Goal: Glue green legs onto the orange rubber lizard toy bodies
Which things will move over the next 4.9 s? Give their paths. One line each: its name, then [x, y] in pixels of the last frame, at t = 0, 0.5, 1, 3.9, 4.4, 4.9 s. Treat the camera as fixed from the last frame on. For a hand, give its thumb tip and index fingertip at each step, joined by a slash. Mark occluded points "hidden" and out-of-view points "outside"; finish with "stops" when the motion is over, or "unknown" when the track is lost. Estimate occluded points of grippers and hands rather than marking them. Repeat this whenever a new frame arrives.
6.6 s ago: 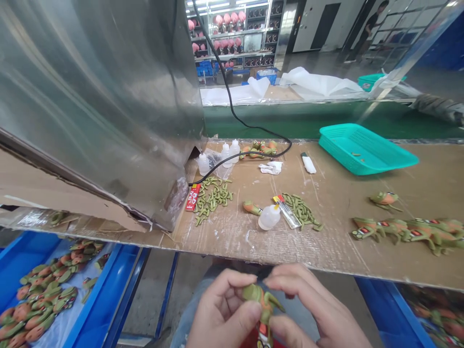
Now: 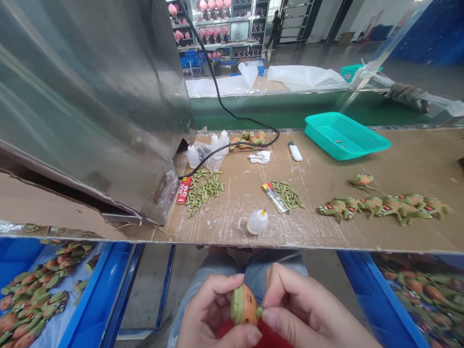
orange and green lizard body: hidden hidden [233, 280] [225, 277] [207, 273] [189, 269]
small glue bottle with yellow tip: [257, 222] [257, 222] [257, 222] [279, 221] [251, 185] [248, 185]
green rubber leg: [260, 312] [260, 309] [250, 278] [238, 264] [218, 258] [199, 252]
right hand: [264, 308]/[276, 321] [262, 305]/[274, 316] [260, 276]/[267, 269] [275, 229]/[284, 217] [236, 198]/[236, 189] [202, 214]/[195, 216]

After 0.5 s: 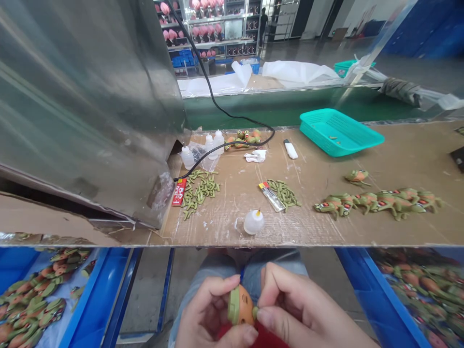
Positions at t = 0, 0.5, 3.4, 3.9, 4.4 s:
orange and green lizard body: hidden [228, 284] [220, 281] [202, 277] [184, 273]
small glue bottle with yellow tip: [253, 222] [253, 222] [275, 221] [246, 185] [243, 185]
green rubber leg: [255, 312] [245, 280] [234, 267] [213, 261] [194, 255]
right hand: [257, 308]/[269, 319] [255, 279]/[263, 271] [271, 229]/[280, 216] [232, 199]/[232, 190] [198, 216]/[191, 218]

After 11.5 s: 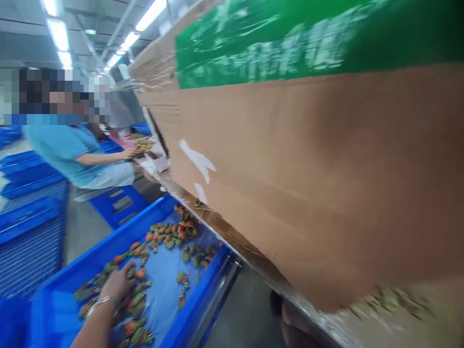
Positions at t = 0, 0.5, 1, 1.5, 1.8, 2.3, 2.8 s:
handful of orange and green lizard bodies: [129, 280] [211, 313] outside outside outside outside outside

